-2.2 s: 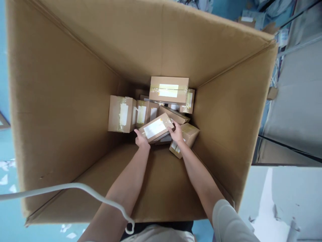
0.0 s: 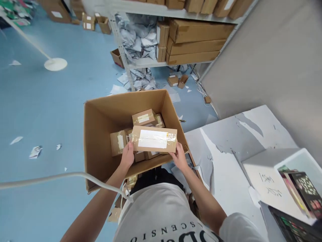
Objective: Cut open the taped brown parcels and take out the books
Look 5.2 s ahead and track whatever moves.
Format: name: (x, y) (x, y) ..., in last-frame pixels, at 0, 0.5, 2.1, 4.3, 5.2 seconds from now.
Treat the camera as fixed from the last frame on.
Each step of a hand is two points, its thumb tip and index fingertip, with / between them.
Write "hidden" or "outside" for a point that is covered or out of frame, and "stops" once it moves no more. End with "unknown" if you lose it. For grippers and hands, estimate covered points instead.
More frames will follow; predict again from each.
taped brown cardboard parcel: (154, 139) (205, 160) (241, 193) (235, 192) (234, 191)
left hand: (132, 140)/(137, 139) (193, 155)/(189, 148) (232, 179)/(228, 174) (222, 180)/(222, 174) (230, 174)/(222, 175)
right hand: (170, 152)/(173, 139) (209, 182)/(219, 172) (244, 215)/(243, 210) (235, 216)/(239, 211) (246, 216)/(236, 209)

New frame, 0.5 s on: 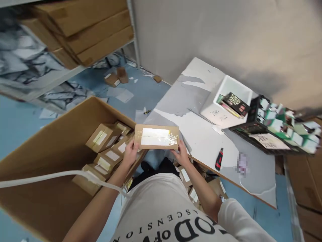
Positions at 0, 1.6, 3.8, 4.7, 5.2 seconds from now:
taped brown cardboard parcel: (157, 137) (203, 136) (201, 139) stops
left hand: (138, 143)/(140, 137) (192, 132)/(191, 130) (188, 138)/(187, 134) (191, 130)/(187, 134) (189, 140)/(187, 138)
right hand: (171, 150)/(174, 137) (211, 149)/(211, 146) (209, 154)/(210, 149) (214, 148)/(209, 149) (206, 154)/(207, 151)

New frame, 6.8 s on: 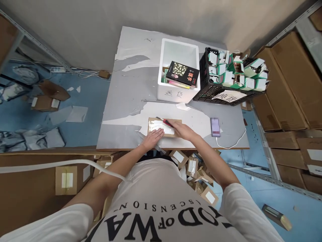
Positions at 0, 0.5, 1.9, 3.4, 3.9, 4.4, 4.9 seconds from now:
red and black utility knife: (169, 124) (162, 127) (189, 134) (190, 147) (185, 140) (185, 115) (180, 112)
left hand: (158, 138)/(165, 133) (158, 138)/(165, 134) (165, 139)/(162, 119) (164, 139)/(162, 119) (151, 119)/(151, 115) (154, 139)/(153, 136) (159, 142)/(158, 141)
right hand: (175, 129)/(169, 120) (167, 130)/(157, 126) (189, 138)/(190, 131) (193, 153)/(193, 144) (186, 140)/(185, 139) (185, 116)/(185, 115) (179, 112)/(180, 111)

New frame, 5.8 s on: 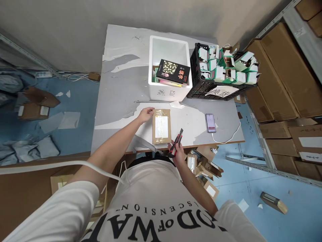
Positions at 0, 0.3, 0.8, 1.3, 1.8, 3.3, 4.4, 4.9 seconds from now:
red and black utility knife: (177, 143) (185, 125) (180, 120) (182, 136) (182, 134) (185, 128) (182, 137) (182, 137)
left hand: (156, 112)/(155, 109) (146, 121)/(144, 118) (144, 134)/(140, 132) (159, 139)/(159, 116) (159, 139)/(159, 118) (154, 137)/(157, 132) (148, 138)/(147, 119) (140, 134)/(145, 121)
right hand: (177, 143)/(177, 140) (184, 124)/(184, 124) (179, 120)/(179, 119) (182, 139)/(183, 131) (182, 137)/(183, 129) (182, 129)/(185, 123) (162, 132)/(159, 124) (169, 145)/(163, 138)

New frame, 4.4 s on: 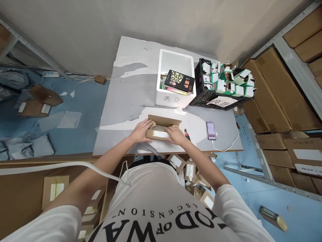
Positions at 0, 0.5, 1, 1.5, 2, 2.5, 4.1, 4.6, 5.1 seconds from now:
taped brown cardboard parcel: (164, 129) (162, 131) (162, 128) (162, 130) (161, 131) (161, 131) hidden (134, 117) (134, 117)
yellow book with blue spine: hidden hidden hidden hidden (156, 132) (157, 131) (155, 122) (149, 128) (156, 128)
translucent white wrapping paper: hidden (162, 131) (162, 131) (162, 131) (157, 131) (156, 130) (158, 125) (154, 120) (156, 127)
left hand: (153, 141)/(154, 123) (145, 137)/(151, 124) (160, 138)/(156, 136) (155, 144)/(145, 122) unknown
right hand: (167, 135)/(165, 128) (173, 148)/(167, 141) unknown

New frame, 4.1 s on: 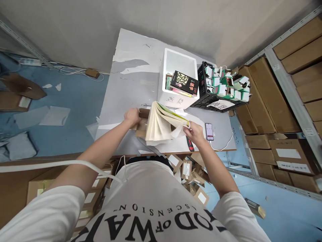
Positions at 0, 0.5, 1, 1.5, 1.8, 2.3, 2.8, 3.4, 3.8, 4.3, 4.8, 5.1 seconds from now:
yellow book with blue spine: (165, 124) (164, 130) (172, 131) (189, 135) (185, 138) (180, 145) (183, 147) (188, 148) (182, 149) (179, 151) (217, 135) (179, 144)
translucent white wrapping paper: (169, 126) (169, 122) (173, 130) (189, 135) (183, 138) (178, 143) (177, 144) (185, 152) (184, 168) (185, 176) (166, 137) (164, 121)
right hand: (184, 128)/(182, 126) (185, 137)/(185, 131) (195, 147)/(198, 137) (201, 147)/(198, 137) (193, 152)/(194, 139) (198, 149)/(192, 139) (203, 145)/(193, 139) (198, 147)/(197, 140) (190, 156)/(185, 151) (194, 151)/(188, 145) (211, 148)/(213, 137) (187, 160)/(184, 158)

